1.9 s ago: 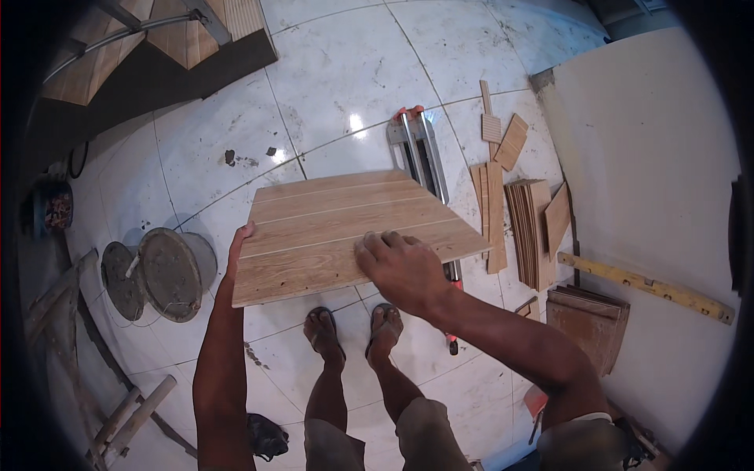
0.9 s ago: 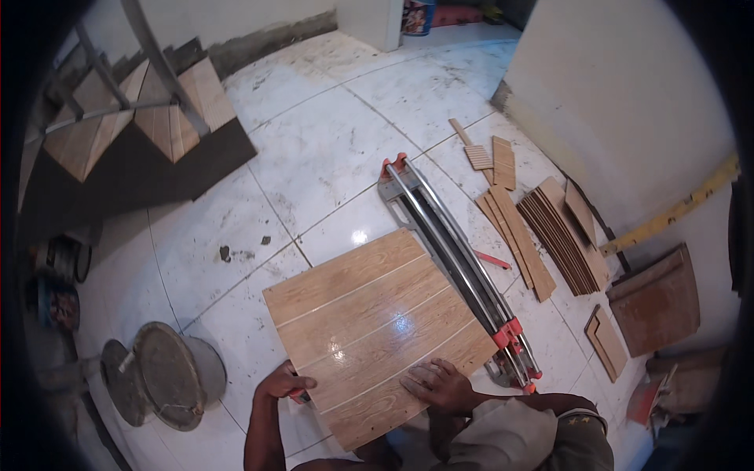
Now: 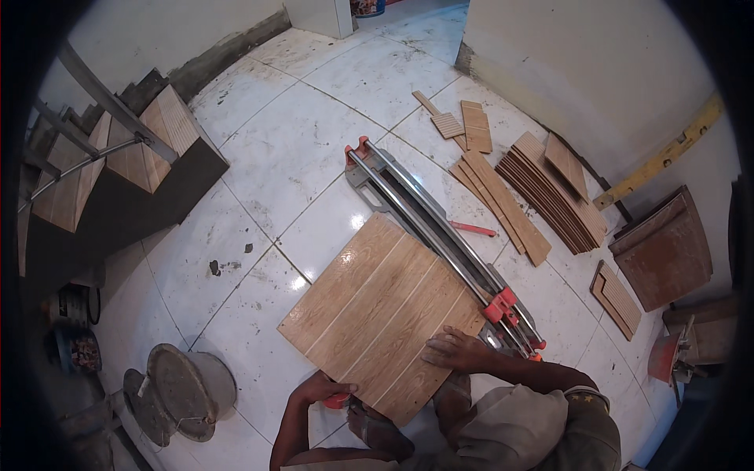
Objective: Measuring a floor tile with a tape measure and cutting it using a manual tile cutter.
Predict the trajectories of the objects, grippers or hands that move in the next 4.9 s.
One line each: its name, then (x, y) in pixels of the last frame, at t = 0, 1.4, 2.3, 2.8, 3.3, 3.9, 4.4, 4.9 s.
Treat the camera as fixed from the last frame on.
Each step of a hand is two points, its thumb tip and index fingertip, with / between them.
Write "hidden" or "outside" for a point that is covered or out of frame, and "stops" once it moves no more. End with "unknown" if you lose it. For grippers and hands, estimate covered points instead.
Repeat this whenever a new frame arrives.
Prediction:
square wood-grain floor tile: (383, 316) (389, 312) (389, 312) (389, 312) (389, 312) (392, 309) (350, 316) (361, 304)
red tape measure: (337, 400) (309, 397) (309, 397) (309, 397) (309, 397) (309, 397) (309, 397) hidden

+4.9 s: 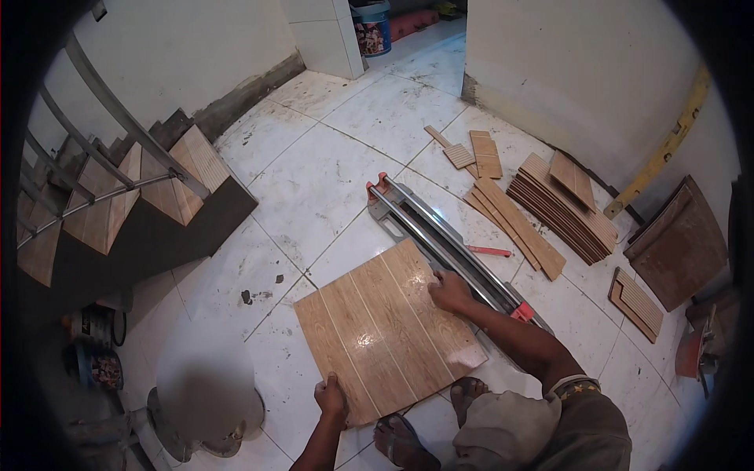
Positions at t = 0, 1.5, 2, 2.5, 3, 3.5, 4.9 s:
red tape measure: hidden (338, 421) (340, 375) (352, 374) (345, 375) (340, 394) (297, 341)
left hand: (330, 373)/(333, 380) (358, 423)/(328, 409) (364, 376)/(332, 363) (376, 374)/(354, 362) (331, 365)/(344, 358) (351, 376)/(343, 376) (299, 324)/(299, 327)
right hand: (432, 285)/(437, 275) (414, 341)/(409, 324) (352, 376)/(355, 369) (362, 368)/(365, 361) (365, 371)/(365, 358) (386, 319)/(389, 321) (406, 254)/(403, 248)

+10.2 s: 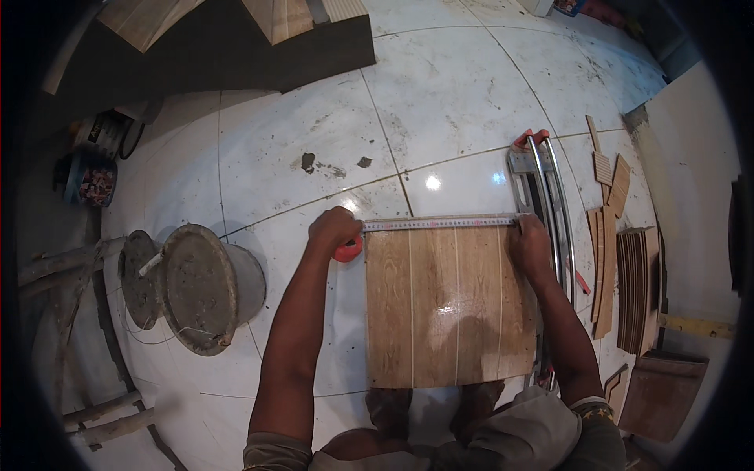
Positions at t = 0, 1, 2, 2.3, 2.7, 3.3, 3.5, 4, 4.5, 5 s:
red tape measure: (348, 248) (342, 402) stops
left hand: (355, 226)/(348, 228) (360, 384)/(361, 382) (366, 385)/(367, 385) stops
right hand: (519, 230)/(521, 224) (510, 382)/(508, 375) (520, 378)/(519, 373) (519, 379)/(519, 374) (520, 377)/(521, 372) (519, 376)/(519, 372) (521, 375)/(521, 372) stops

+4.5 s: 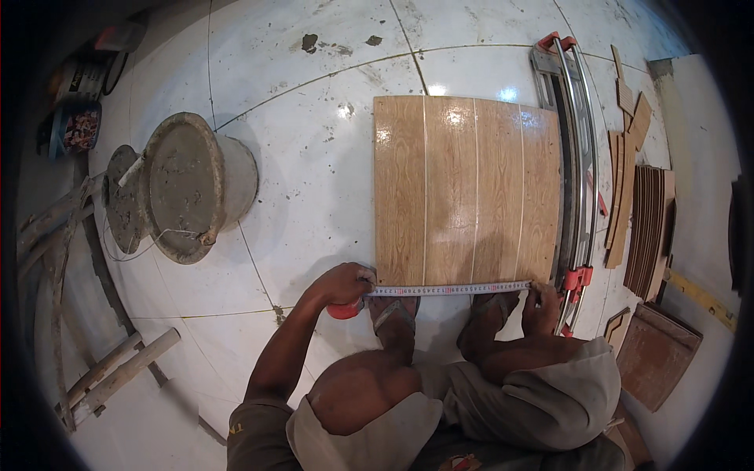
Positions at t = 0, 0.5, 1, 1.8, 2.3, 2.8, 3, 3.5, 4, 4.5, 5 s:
square wood-grain floor tile: (465, 193) (465, 193) (465, 193) (465, 193) (467, 191) (480, 176) (484, 169) (485, 153) (499, 153) stops
red tape measure: (344, 307) (345, 306) (343, 305) (357, 295) (326, 259) stops
left hand: (370, 290)/(370, 290) (370, 289)/(370, 291) (364, 286)/(365, 288) (370, 269)/(362, 242) (379, 224)/(366, 219) (393, 181)/(390, 195) (396, 162)/(402, 176) (416, 158)/(422, 167) (409, 158)/(411, 174) (406, 155)/(407, 164) (410, 156)/(409, 170)
right hand: (534, 288)/(535, 283) (535, 286)/(536, 281) (531, 289)/(533, 283) (425, 287)/(431, 281) (535, 287)/(526, 287) (549, 265)/(541, 262) (551, 258)/(545, 260) (597, 247)/(594, 244) (572, 247)/(574, 236) (567, 243)/(573, 226) (567, 244)/(569, 230)

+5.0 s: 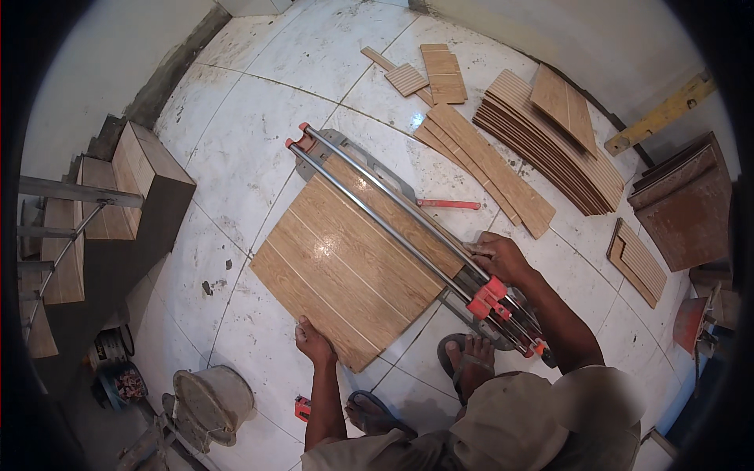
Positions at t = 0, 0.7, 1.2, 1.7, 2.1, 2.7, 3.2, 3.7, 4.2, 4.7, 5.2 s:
left hand: (300, 318)/(313, 323) (300, 317)/(312, 322) (299, 317)/(312, 320) (297, 316)/(309, 315) (304, 314)/(311, 320) (311, 313)/(313, 319) stops
right hand: (476, 262)/(468, 249) (476, 260)/(469, 247) (474, 261)/(469, 248) (471, 262)/(467, 250) (472, 258)/(467, 247) (473, 261)/(469, 251) (475, 260)/(470, 249) (474, 260)/(468, 249) (469, 261)/(466, 250) (470, 261)/(466, 250) (550, 309)/(553, 305)

